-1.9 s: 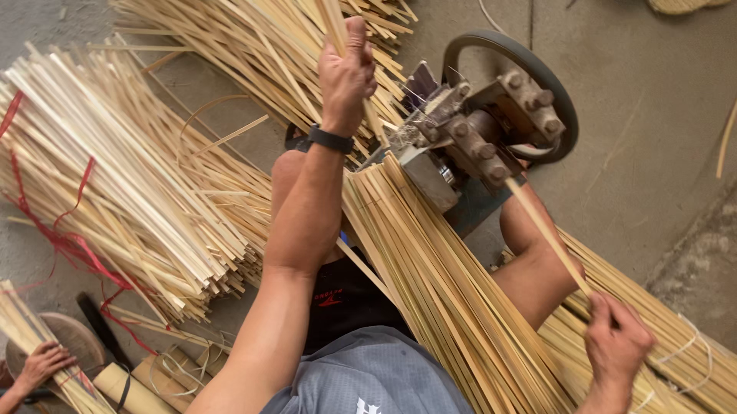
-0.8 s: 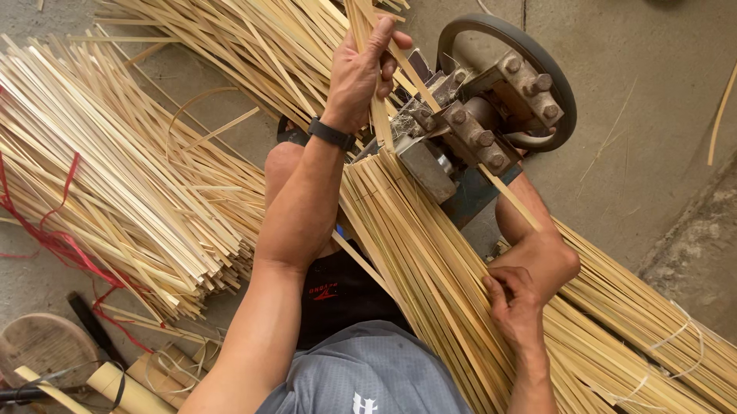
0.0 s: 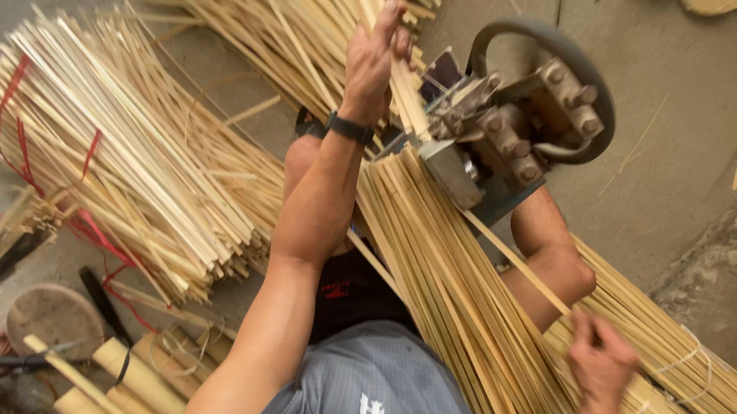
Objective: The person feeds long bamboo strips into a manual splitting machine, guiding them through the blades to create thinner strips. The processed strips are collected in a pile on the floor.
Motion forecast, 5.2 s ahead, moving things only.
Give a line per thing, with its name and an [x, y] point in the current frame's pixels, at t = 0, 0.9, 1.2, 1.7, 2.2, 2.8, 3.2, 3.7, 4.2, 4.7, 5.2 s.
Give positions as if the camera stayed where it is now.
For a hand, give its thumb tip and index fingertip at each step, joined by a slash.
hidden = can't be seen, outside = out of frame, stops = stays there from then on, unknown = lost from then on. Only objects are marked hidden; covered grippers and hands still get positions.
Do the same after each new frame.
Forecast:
handful of thin split bamboo strips: [394, 63] [413, 60] [417, 59] [396, 56] [412, 73] [419, 78] [396, 62] [424, 77] [425, 68] [416, 66] [433, 74]
long bamboo strip: [564, 310] [514, 183] [448, 71] hidden hidden hidden hidden hidden hidden hidden hidden
long bamboo strip: hidden hidden hidden [590, 327] [538, 193] [461, 76] hidden hidden hidden hidden hidden
long bamboo strip: hidden hidden hidden hidden hidden hidden [589, 290] [548, 194] hidden hidden hidden
long bamboo strip: hidden hidden hidden hidden hidden hidden hidden hidden [616, 312] [570, 233] [471, 71]
left hand: [388, 12]/[403, 14] [437, 35]/[440, 37] [440, 32]/[443, 35] [403, 13]/[406, 16] [443, 40]/[438, 32] [445, 33]/[447, 42] [401, 7]/[401, 20] [451, 40]/[448, 33] [449, 22]/[457, 37] [426, 13]/[424, 13] [457, 23]/[456, 31]
right hand: [580, 313]/[583, 313] [504, 290]/[502, 288] [503, 292]/[503, 289] [606, 327]/[602, 325] [515, 258]/[524, 243] [502, 300]/[506, 297] [586, 293]/[592, 288] [521, 262]/[524, 250] [627, 312]/[627, 316] [524, 267]/[531, 256] [515, 293]/[526, 291]

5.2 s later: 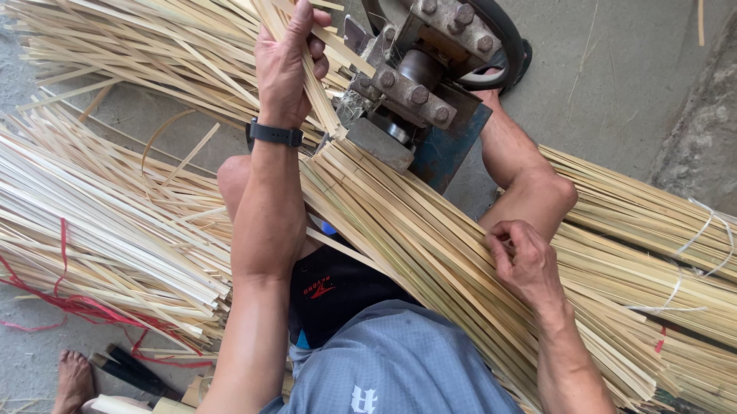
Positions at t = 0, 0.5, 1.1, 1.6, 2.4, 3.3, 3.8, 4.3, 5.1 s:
handful of thin split bamboo strips: [305, 67] [272, 65] [302, 69] [282, 64] [301, 70] [265, 67] [296, 69] [272, 65] [298, 69]
long bamboo strip: hidden [583, 223] [477, 140] [330, 41] hidden hidden hidden hidden hidden
long bamboo strip: hidden hidden hidden hidden hidden hidden [519, 239] [562, 231] [460, 137]
left hand: [298, 10]/[307, 16] [247, 11]/[254, 17] [304, 14]/[305, 11] [263, 5]/[274, 10] [300, 9]/[302, 11] [229, 12]/[241, 19] [291, 15]/[294, 6] [230, 6]/[248, 18] [302, 18]/[300, 5]
right hand: [488, 239]/[498, 234] [585, 232]/[592, 225] [479, 234]/[481, 231] [500, 244]/[499, 238] [473, 223]/[473, 216] [508, 206]/[513, 190] [502, 236]/[506, 234] [569, 239]/[570, 235] [514, 239]/[515, 232]

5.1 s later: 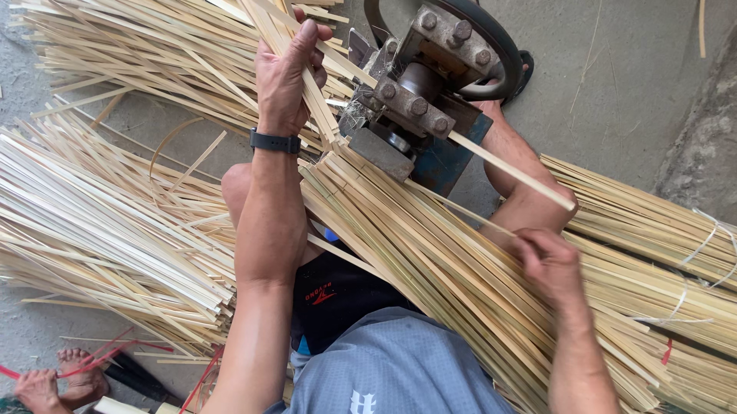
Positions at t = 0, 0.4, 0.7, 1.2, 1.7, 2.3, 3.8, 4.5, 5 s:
handful of thin split bamboo strips: [302, 75] [286, 74] [277, 72] [311, 76] [282, 70] [287, 75] [262, 59] [282, 70] [298, 78]
long bamboo strip: [524, 241] [564, 213] [527, 179] [348, 51] hidden hidden hidden hidden hidden
long bamboo strip: hidden hidden hidden hidden [525, 249] [595, 230] hidden hidden hidden
long bamboo strip: hidden hidden hidden hidden hidden hidden hidden [559, 212] [464, 133]
left hand: [305, 25]/[303, 13] [269, 18]/[283, 19] [251, 22]/[256, 25] [311, 25]/[313, 15] [254, 14]/[266, 24] [305, 41]/[286, 13] [209, 24]/outside [270, 20]/outside [296, 33]/[289, 10]
right hand: [516, 242]/[517, 235] [570, 210]/[573, 212] [519, 216]/[526, 199] [503, 239]/[504, 240] [520, 245]/[523, 244] [598, 239]/[608, 231] [502, 230]/[504, 217] [563, 217]/[569, 209] [475, 237]/[477, 226]

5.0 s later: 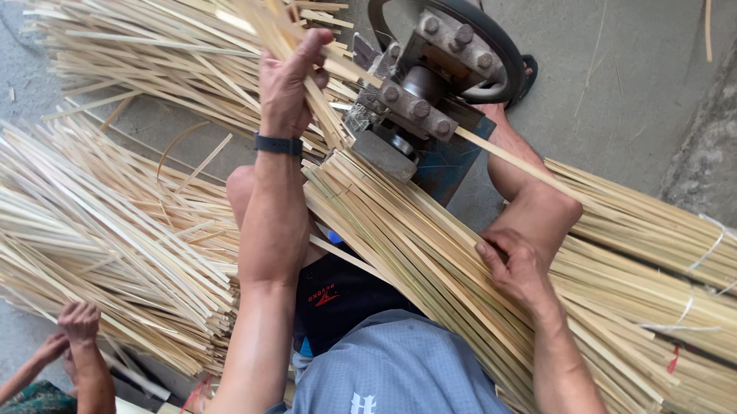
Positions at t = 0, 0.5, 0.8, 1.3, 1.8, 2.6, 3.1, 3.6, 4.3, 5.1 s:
bundle of unsplit bamboo strips: [449, 265] [433, 261] [436, 245] [428, 234] [423, 238] [431, 244] [451, 224] [457, 242] [462, 244] [457, 235]
handful of thin split bamboo strips: [309, 80] [293, 84] [154, 171] [144, 249] hidden hidden hidden hidden hidden hidden
long bamboo strip: [472, 138] [334, 66] hidden hidden hidden hidden hidden hidden hidden hidden
left hand: [310, 36]/[304, 14] [279, 31]/[292, 33] [132, 140]/[139, 150] [186, 276]/[141, 288] [280, 231]/[249, 221] [427, 260]/[458, 246] [434, 250]/[469, 209] [424, 226]/[447, 208] [411, 271]/[394, 234] [277, 18]/[277, 10]
right hand: [480, 243]/[482, 232] [483, 243]/[480, 235] [490, 238]/[489, 231] [477, 246]/[491, 225] [427, 297]/[432, 237] [441, 302]/[465, 249] [496, 280]/[503, 222] [483, 267]/[501, 244] [494, 249]/[496, 243] [496, 242]/[496, 234]

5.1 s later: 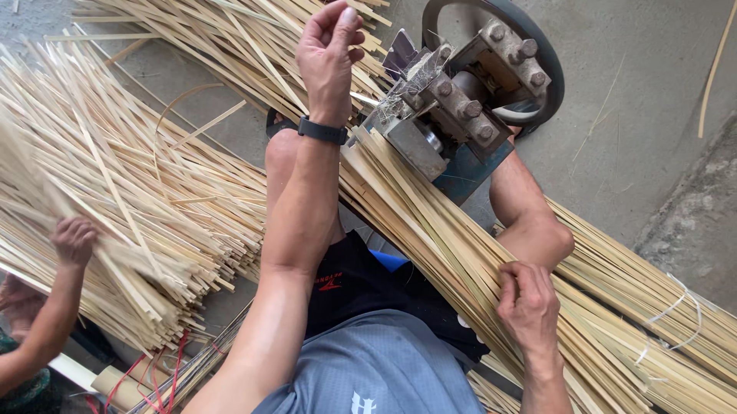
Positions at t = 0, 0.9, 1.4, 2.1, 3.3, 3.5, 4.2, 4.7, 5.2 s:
handful of thin split bamboo strips: hidden hidden [378, 37] [347, 29] [358, 72] [353, 65] [347, 79] [362, 73] [354, 71]
long bamboo strip: hidden hidden hidden [568, 250] [393, 56] hidden hidden hidden hidden
long bamboo strip: hidden hidden hidden hidden hidden hidden [562, 244] [493, 156] hidden
left hand: [347, 15]/[347, 7] [364, 13]/[364, 0] [372, 18]/[380, 4] outside [348, 2]/[364, 12] outside/[348, 10] [335, 2]/[352, 18] [368, 12]/[382, 25] [349, 4]/[369, 23]
right hand: [504, 272]/[505, 265] [601, 277]/[603, 280] [514, 247]/[522, 239] [570, 260]/[581, 253] [500, 260]/[506, 251] [498, 258]/[506, 244] [565, 250]/[570, 246] [500, 247]/[499, 244] [581, 269]/[583, 281]

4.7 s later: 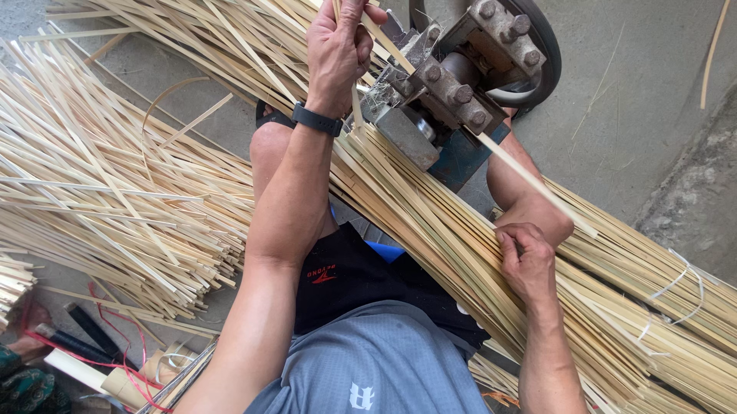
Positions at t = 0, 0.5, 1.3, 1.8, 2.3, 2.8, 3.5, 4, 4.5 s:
handful of thin split bamboo strips: [349, 63] [341, 62] [351, 64] [329, 59] [345, 58] [349, 58] [344, 59] [351, 59] [333, 45]
long bamboo strip: hidden [582, 252] [484, 139] hidden hidden hidden hidden hidden hidden
long bamboo strip: hidden hidden hidden [599, 257] [497, 161] hidden hidden hidden hidden
long bamboo strip: hidden hidden hidden hidden hidden [564, 244] [515, 180] [386, 45] hidden
left hand: outside/[367, 10] outside/[354, 9] outside/[368, 8] outside [359, 5]/[361, 9] outside/[363, 3] [357, 3]/outside outside/[365, 1] outside
right hand: [500, 236]/[498, 232] [583, 254]/[586, 265] [502, 240]/[505, 235] [606, 258]/[603, 264] [515, 231]/[525, 216] [563, 253]/[570, 245] [518, 228]/[529, 210] [499, 238]/[508, 228] [594, 254]/[594, 253]

